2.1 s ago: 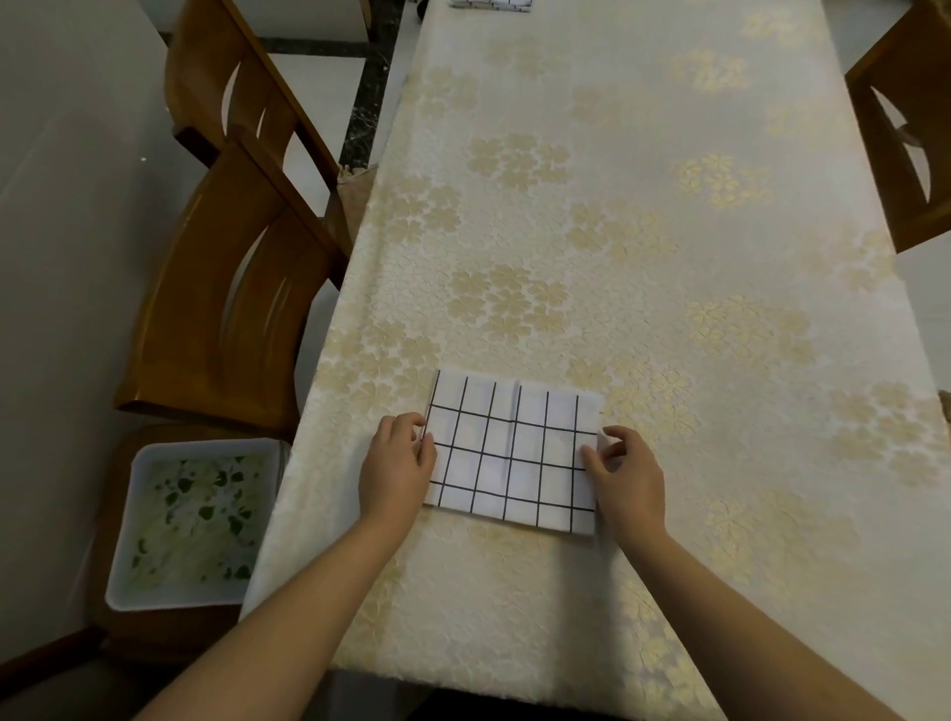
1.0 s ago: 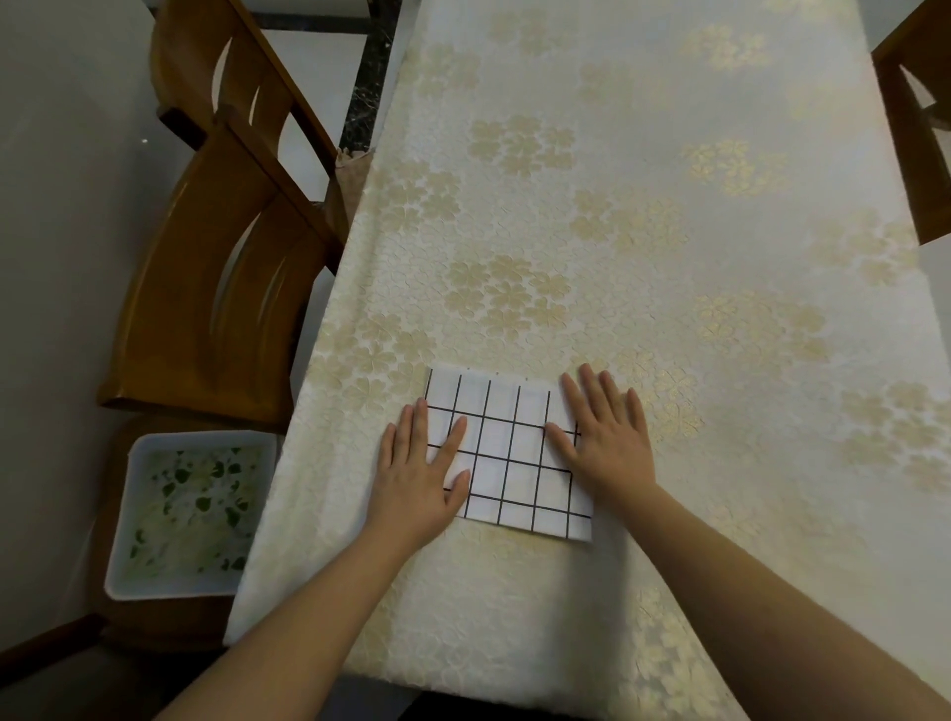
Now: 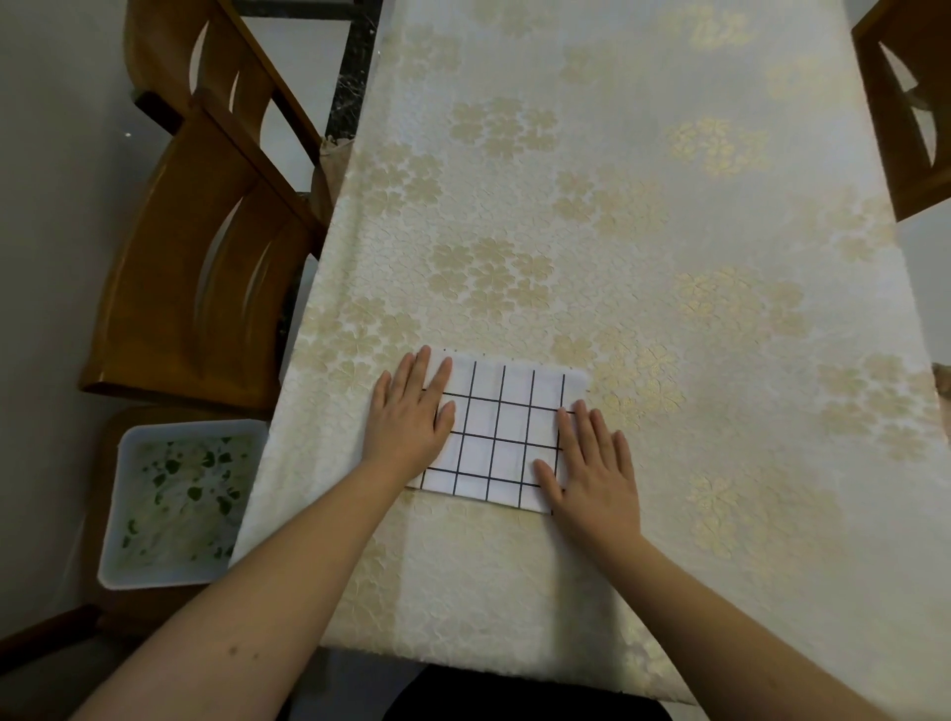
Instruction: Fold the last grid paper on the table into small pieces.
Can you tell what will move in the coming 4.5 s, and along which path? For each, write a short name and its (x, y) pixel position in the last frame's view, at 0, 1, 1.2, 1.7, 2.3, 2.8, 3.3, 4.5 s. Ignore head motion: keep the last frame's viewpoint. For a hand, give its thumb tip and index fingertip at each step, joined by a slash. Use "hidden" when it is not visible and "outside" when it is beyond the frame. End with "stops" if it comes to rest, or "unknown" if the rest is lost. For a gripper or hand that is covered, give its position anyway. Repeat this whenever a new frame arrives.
white grid-patterned paper: (496, 433) (501, 432) (499, 427) (515, 426) (589, 413) (602, 413) (598, 451) (580, 455)
left hand: (447, 401)/(441, 357) (404, 438)/(404, 437) (400, 422)/(400, 414) (434, 368)/(455, 364) (554, 316)/(564, 301) (544, 329)/(543, 323) (519, 441)/(532, 438) (529, 440)/(525, 399)
right hand: (542, 460)/(569, 409) (526, 459)/(539, 417) (534, 463)/(547, 423) (583, 440)/(589, 408) (650, 351)/(657, 375) (660, 364)/(658, 367) (680, 466)/(659, 441) (567, 409)/(573, 398)

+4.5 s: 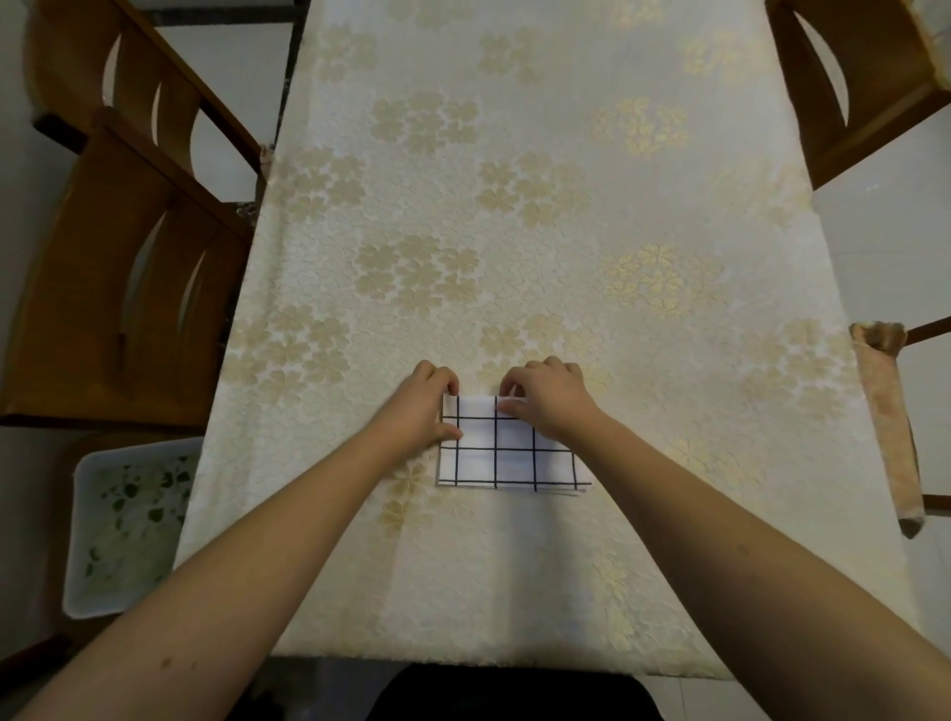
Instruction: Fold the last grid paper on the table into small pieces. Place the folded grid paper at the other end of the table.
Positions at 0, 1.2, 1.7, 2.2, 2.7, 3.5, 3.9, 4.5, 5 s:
white grid-patterned paper: (511, 443) (516, 439) (505, 466) (561, 619) outside outside outside outside outside
left hand: (462, 432)/(455, 393) (453, 420)/(452, 410) (435, 429)/(440, 420) (479, 560)/(484, 537) outside/(701, 704) outside outside outside outside
right hand: (496, 399)/(504, 388) (570, 410)/(577, 412) (577, 460)/(573, 458) (650, 653)/(671, 629) outside outside outside outside outside

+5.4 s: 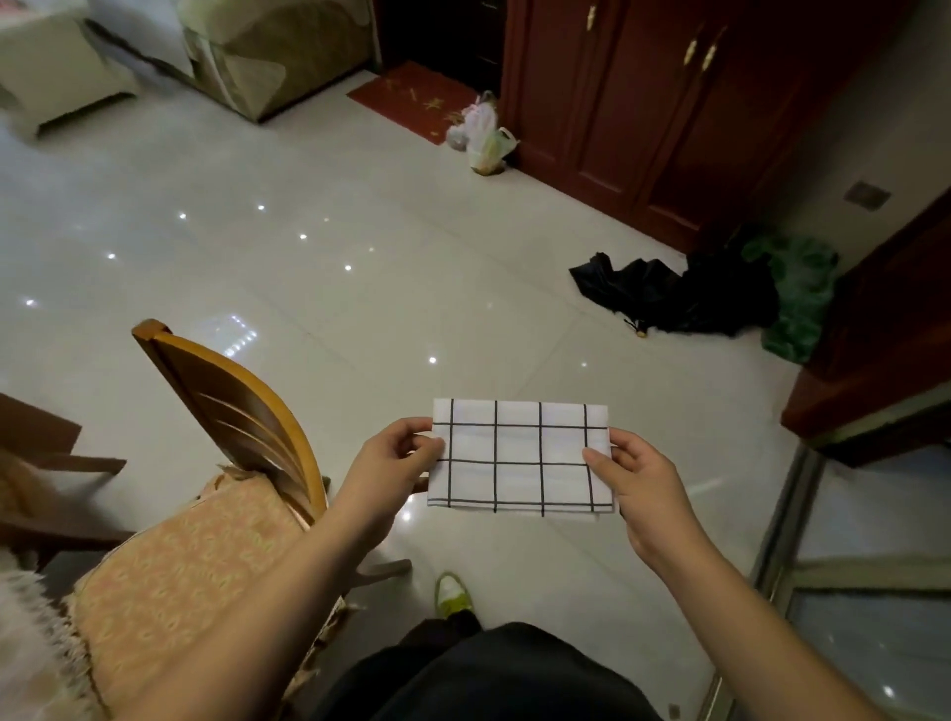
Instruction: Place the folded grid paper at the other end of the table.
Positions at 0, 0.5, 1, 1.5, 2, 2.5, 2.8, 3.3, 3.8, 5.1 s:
white grid-patterned paper: (520, 456) (502, 311) (449, 226) (308, 204) (223, 158) (138, 112) (55, 125) outside outside outside
left hand: (440, 440)/(438, 419) (433, 307)/(429, 291) (389, 230)/(378, 224) (250, 225)/(236, 220) (168, 180)/(153, 177) (88, 133)/(74, 134) (3, 149)/outside outside outside outside
right hand: (586, 455)/(587, 433) (554, 301)/(552, 286) (489, 208)/(484, 199) (342, 178)/(335, 172) (252, 132)/(245, 127) (162, 87)/(150, 83) (80, 99)/(66, 96) outside outside outside

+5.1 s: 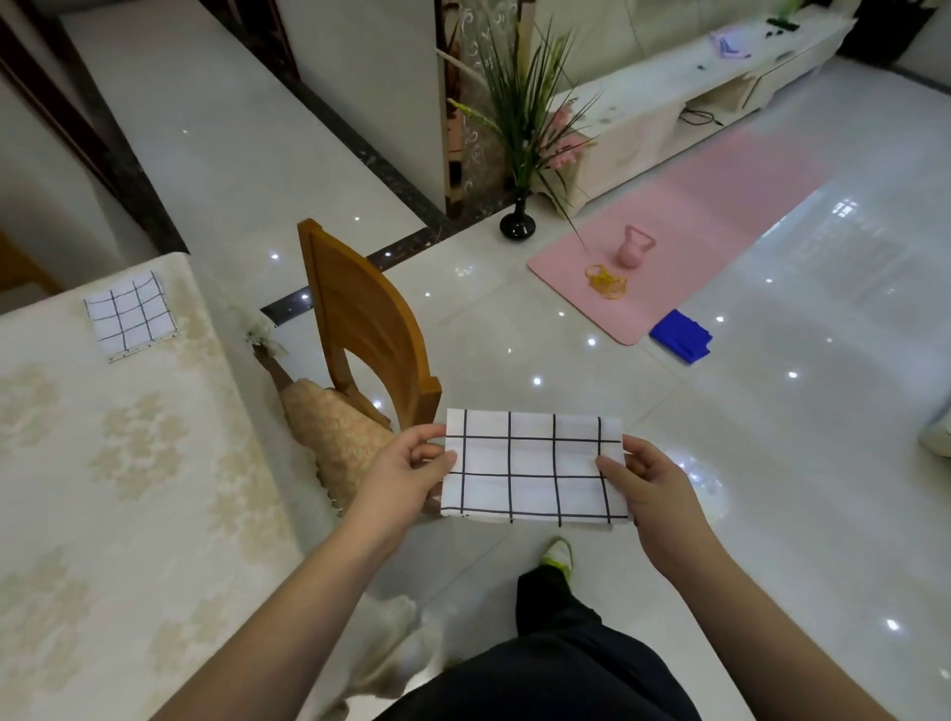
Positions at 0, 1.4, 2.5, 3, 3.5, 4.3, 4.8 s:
white grid-patterned paper: (533, 467) (494, 182) (338, 132) (251, 128) (183, 157) (141, 275) (141, 316)
left hand: (453, 451)/(451, 424) (449, 176)/(441, 166) (308, 142)/(296, 141) (223, 143)/(210, 143) (166, 169)/(153, 173) (129, 300)/(128, 306) (124, 348)/(127, 358)
right hand: (600, 461)/(600, 440) (531, 154)/(524, 146) (350, 97)/(341, 92) (255, 91)/(245, 87) (177, 127)/(165, 132) (123, 243)/(116, 250) (117, 285)/(106, 283)

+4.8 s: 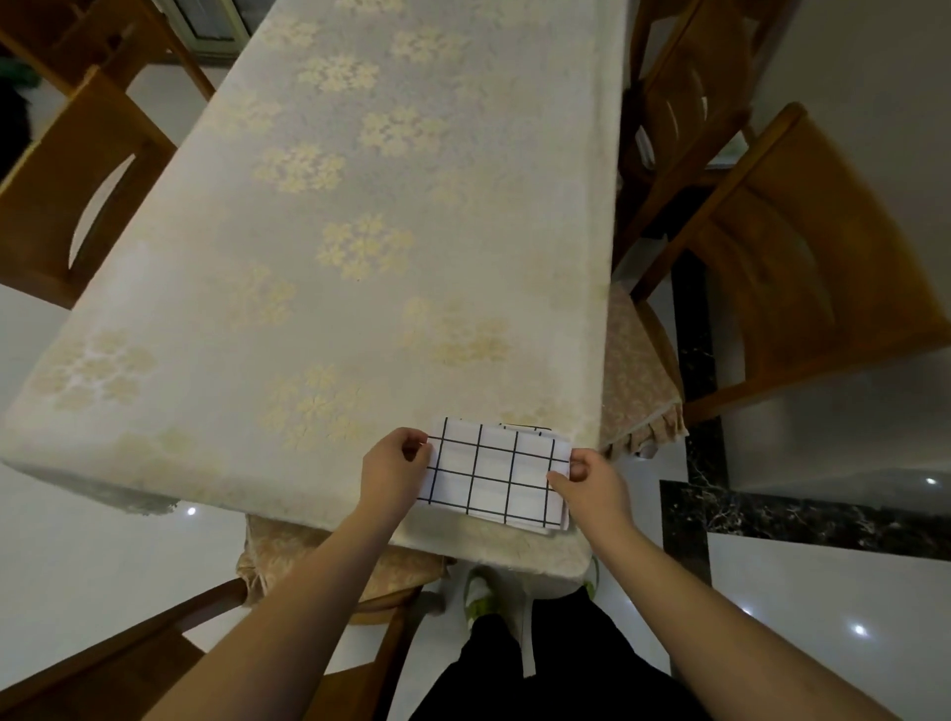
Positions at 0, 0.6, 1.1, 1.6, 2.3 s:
left hand: (424, 441)/(423, 437) (428, 438)/(417, 419) (469, 458)/(468, 419) (467, 464)/(468, 419) (457, 481)/(448, 414)
right hand: (553, 473)/(562, 463) (556, 464)/(572, 437) (480, 452)/(486, 411) (498, 470)/(516, 429) (512, 474)/(540, 423)

